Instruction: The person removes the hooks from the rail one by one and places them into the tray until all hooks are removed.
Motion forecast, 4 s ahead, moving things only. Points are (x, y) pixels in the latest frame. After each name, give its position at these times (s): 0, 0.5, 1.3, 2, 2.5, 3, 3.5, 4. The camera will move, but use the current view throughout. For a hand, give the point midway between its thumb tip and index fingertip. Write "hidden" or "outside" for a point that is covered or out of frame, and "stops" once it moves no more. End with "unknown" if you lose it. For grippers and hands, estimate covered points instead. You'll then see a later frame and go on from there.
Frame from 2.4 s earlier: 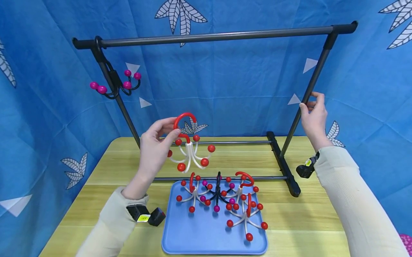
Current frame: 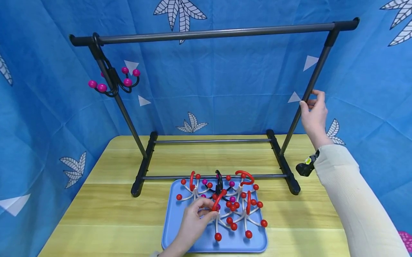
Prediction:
black multi-arm hook with pink balls: (113, 75) (113, 75) (113, 75) (113, 75) (113, 75) (113, 74) (114, 73) (123, 71)
left hand: (219, 207) (218, 208) (163, 135) (120, 84) (99, 48) (103, 45) (105, 45) (116, 44)

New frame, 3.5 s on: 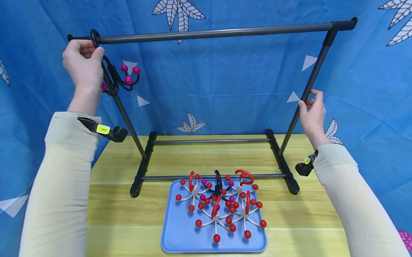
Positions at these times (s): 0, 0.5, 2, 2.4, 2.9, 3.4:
black multi-arm hook with pink balls: (113, 73) (121, 71) (154, 167) (159, 189) (170, 207) (180, 213)
left hand: (103, 45) (114, 44) (150, 153) (157, 177) (168, 199) (179, 209)

